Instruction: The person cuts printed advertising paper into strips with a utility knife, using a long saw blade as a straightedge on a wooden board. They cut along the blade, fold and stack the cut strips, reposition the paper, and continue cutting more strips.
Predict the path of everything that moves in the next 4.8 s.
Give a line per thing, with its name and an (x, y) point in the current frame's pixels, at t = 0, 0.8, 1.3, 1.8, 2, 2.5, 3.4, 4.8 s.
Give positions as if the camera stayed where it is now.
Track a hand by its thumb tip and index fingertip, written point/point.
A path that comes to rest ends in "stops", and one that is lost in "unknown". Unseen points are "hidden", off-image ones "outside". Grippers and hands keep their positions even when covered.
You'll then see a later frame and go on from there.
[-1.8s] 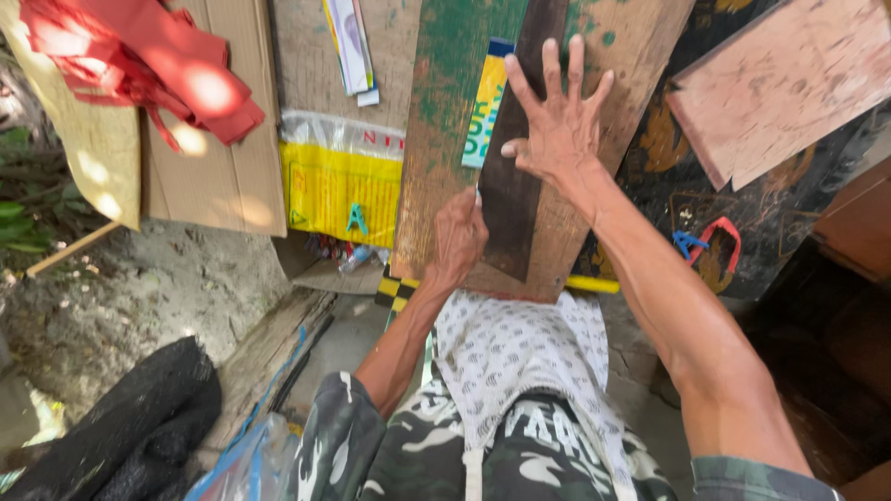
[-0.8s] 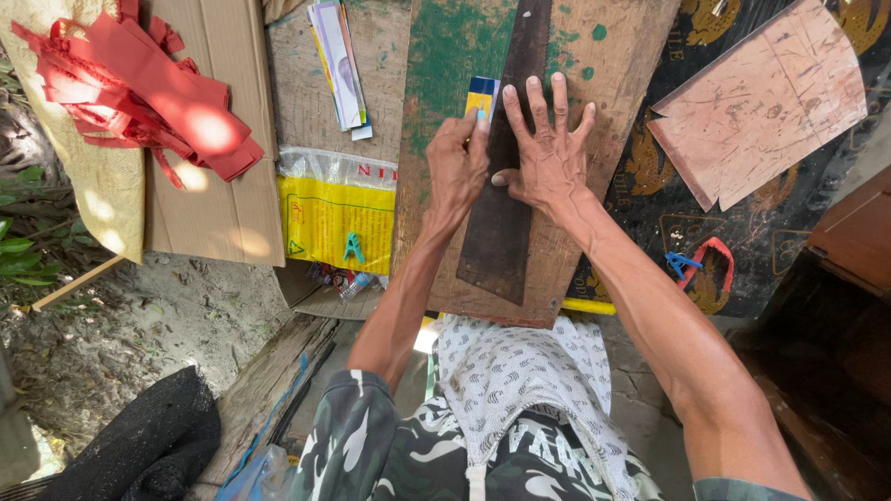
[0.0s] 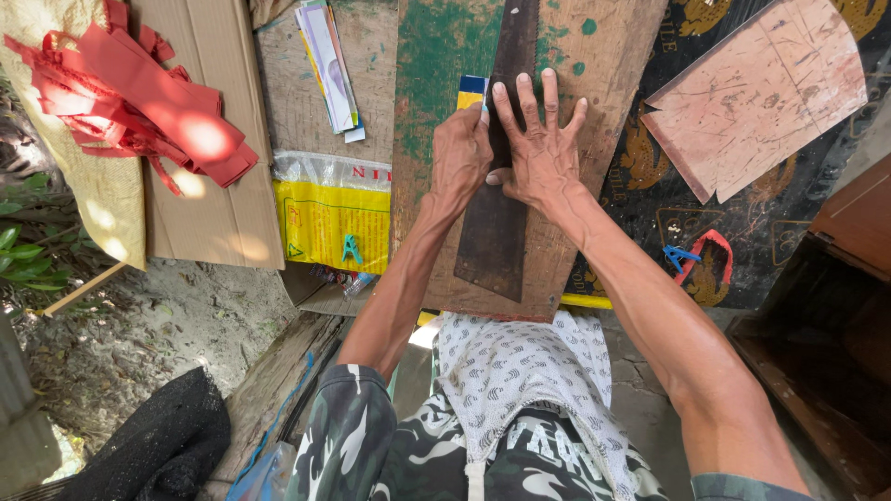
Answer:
light blue utility knife: (483, 111) (481, 141) (466, 222) (457, 93) (473, 86) (450, 83) (422, 156) (482, 113)
yellow, blue and green printed paper strips: (468, 114) (468, 114) (468, 114) (468, 114) (463, 141) (458, 141) (452, 136) (449, 133)
left hand: (481, 113)/(484, 115) (479, 148)/(479, 150) (465, 225)/(469, 221) (468, 110)/(458, 71) (473, 109)/(472, 73) (463, 100)/(457, 71) (453, 162)/(415, 124) (483, 114)/(482, 106)

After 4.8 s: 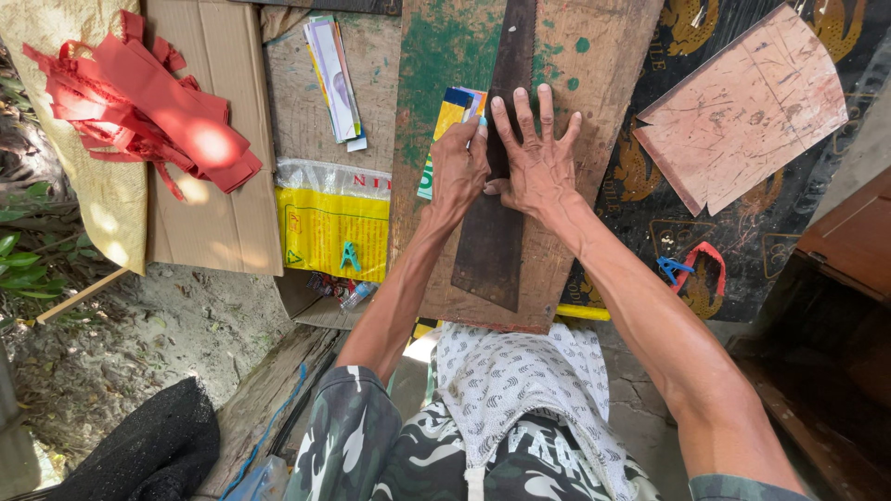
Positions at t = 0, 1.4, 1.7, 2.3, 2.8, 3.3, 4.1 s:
light blue utility knife: (480, 125) (467, 218) (460, 233) (473, 97) (440, 95) (465, 97) (454, 72)
yellow, blue and green printed paper strips: (445, 142) (445, 142) (445, 142) (452, 154) (436, 152) (446, 157) (467, 151)
left hand: (481, 126)/(481, 119) (463, 233)/(466, 224) (457, 238)/(459, 228) (471, 111)/(472, 89) (461, 117)/(451, 95) (469, 115)/(464, 107) (477, 86)/(462, 78)
right hand: (490, 196)/(497, 102) (488, 191)/(487, 99) (488, 190)/(492, 97) (487, 190)/(504, 92) (486, 193)/(505, 94) (487, 192)/(505, 94) (461, 139)/(473, 111)

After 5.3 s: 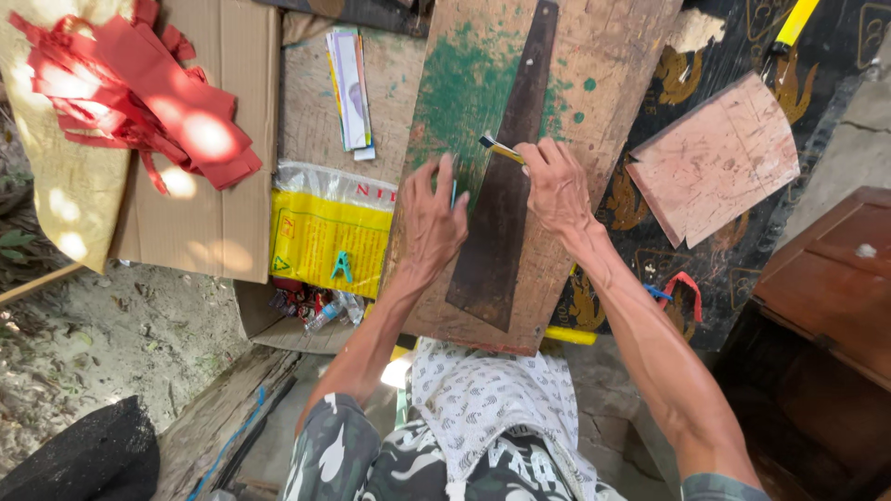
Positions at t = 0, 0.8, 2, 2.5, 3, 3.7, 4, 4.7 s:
light blue utility knife: (452, 195) (447, 213) stops
long dark saw blade: (510, 178) (510, 178) (510, 178) (510, 178) (510, 178) (510, 178) (510, 178) (602, 167)
yellow, blue and green printed paper strips: (508, 152) (362, 110) (389, 83) (498, 100) (490, 96) (439, 119) (457, 255) (421, 245)
stack of white printed paper strips: (351, 92) (351, 92) (367, 71) (495, 85) (494, 83) hidden hidden hidden
left hand: (462, 199)/(447, 158) (347, 102)/(351, 110) (385, 112)/(377, 83) (458, 102)/(464, 72) (457, 102)/(476, 59) (434, 150)/(433, 155) (462, 271)/(459, 250) (432, 246)/(442, 245)
right hand: (531, 169)/(522, 152) (394, 90)/(394, 74) (381, 89)/(384, 54) (517, 113)/(533, 84) (519, 104)/(519, 90) (527, 214)/(556, 201) (480, 266)/(529, 248) (578, 242)/(582, 242)

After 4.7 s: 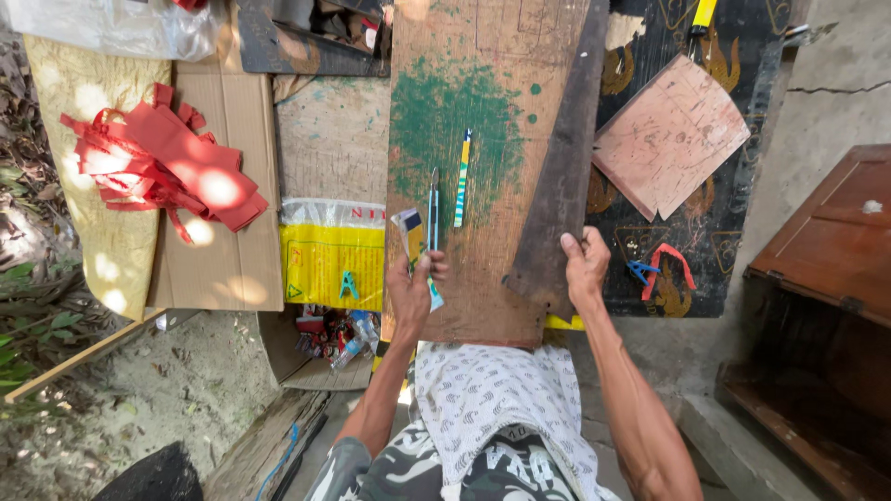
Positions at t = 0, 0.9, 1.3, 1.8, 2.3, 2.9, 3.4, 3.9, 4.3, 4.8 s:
light blue utility knife: (433, 216) (433, 216) (433, 216) (433, 216) (437, 208) (362, 204) (368, 218) stops
yellow, blue and green printed paper strips: (418, 257) (400, 233) (401, 230) (395, 235) (434, 228) (358, 226) (466, 220) (434, 210) (446, 223) (450, 225)
bunch of thin paper offcuts: (462, 178) (472, 179) (472, 180) (485, 182) (483, 186) (483, 187) (481, 174) (480, 175) (484, 179) (485, 182)
left hand: (427, 256)/(436, 254) (407, 223)/(419, 229) (414, 220)/(424, 219) (407, 224)/(416, 223) (443, 232)/(431, 240) (371, 221)/(348, 221) (478, 213)/(482, 225) (448, 208)/(452, 203) (462, 222)/(467, 217) (466, 224)/(470, 219)
right hand: (564, 234)/(568, 234) (477, 159)/(485, 155) (489, 157)/(488, 145) (508, 166)/(477, 158) (500, 176)/(468, 174) (491, 176)/(474, 176) (494, 210)/(497, 185) (495, 218)/(498, 199) (489, 222)/(501, 202) (497, 221)/(504, 217)

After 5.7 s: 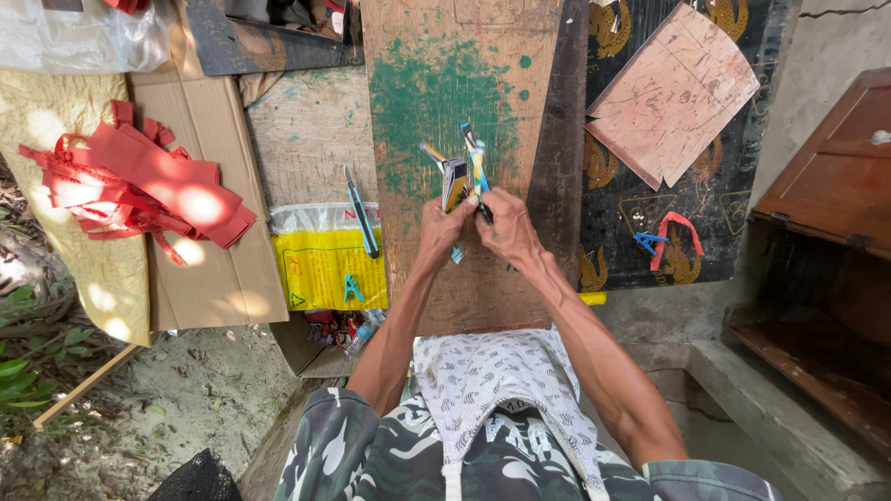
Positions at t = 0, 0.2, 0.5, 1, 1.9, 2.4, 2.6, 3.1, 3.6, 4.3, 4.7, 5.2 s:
yellow, blue and green printed paper strips: (454, 202) (454, 202) (424, 202) (444, 207) (356, 204) (110, 210) (89, 225) (261, 200) (417, 183) (556, 245) (609, 271) (754, 241)
bunch of thin paper offcuts: (475, 167) (475, 165) (464, 170) (475, 182) (380, 169) (133, 181) (117, 194) (144, 216) stops
left hand: (476, 199)/(475, 200) (473, 197)/(473, 207) (442, 193)/(446, 203) (464, 199)/(477, 202) (370, 208)/(376, 203) (139, 188)/(156, 194) (119, 197)/(134, 205) (288, 167)/(307, 166) (419, 149)/(416, 124) (521, 180)/(513, 168) (575, 195)/(576, 187) (690, 187)/(679, 144)
right hand: (479, 214)/(484, 210) (474, 216)/(476, 209) (493, 212)/(500, 209) (495, 214)/(499, 213) (414, 168)/(403, 170) (458, 191)/(456, 178) (453, 195)/(451, 184) (378, 214)/(374, 190) (461, 193)/(457, 173) (561, 262)/(548, 250) (602, 297)/(588, 296) (708, 271)/(704, 262)

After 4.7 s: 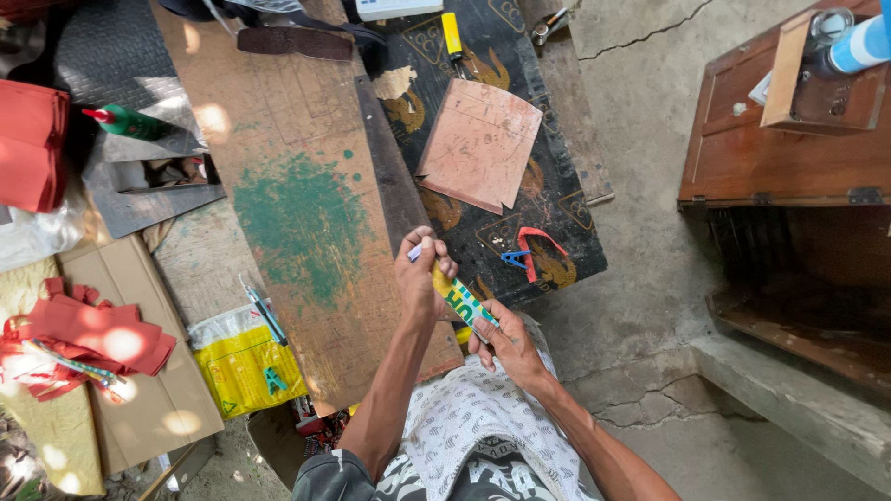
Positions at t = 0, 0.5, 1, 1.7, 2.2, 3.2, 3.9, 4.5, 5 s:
yellow, blue and green printed paper strips: (454, 292) (575, 230) (686, 246) (581, 266) (572, 266) stops
narrow red fabric strip: (526, 237) (526, 237) (541, 243) (505, 233) stops
white and blue printed booklet: (398, 8) (398, 8) (398, 8) (398, 8) (398, 8) outside outside outside outside
left hand: (429, 240)/(429, 233) (503, 204)/(484, 175) (535, 234)/(531, 229) (417, 267)/(392, 251) (432, 247)/(393, 237) (368, 226)/(364, 221) stops
right hand: (481, 319)/(475, 322) (572, 267)/(568, 261) (666, 270)/(668, 266) (564, 268)/(565, 270) (479, 248)/(483, 233) (403, 17)/outside outside outside (385, 18)/outside

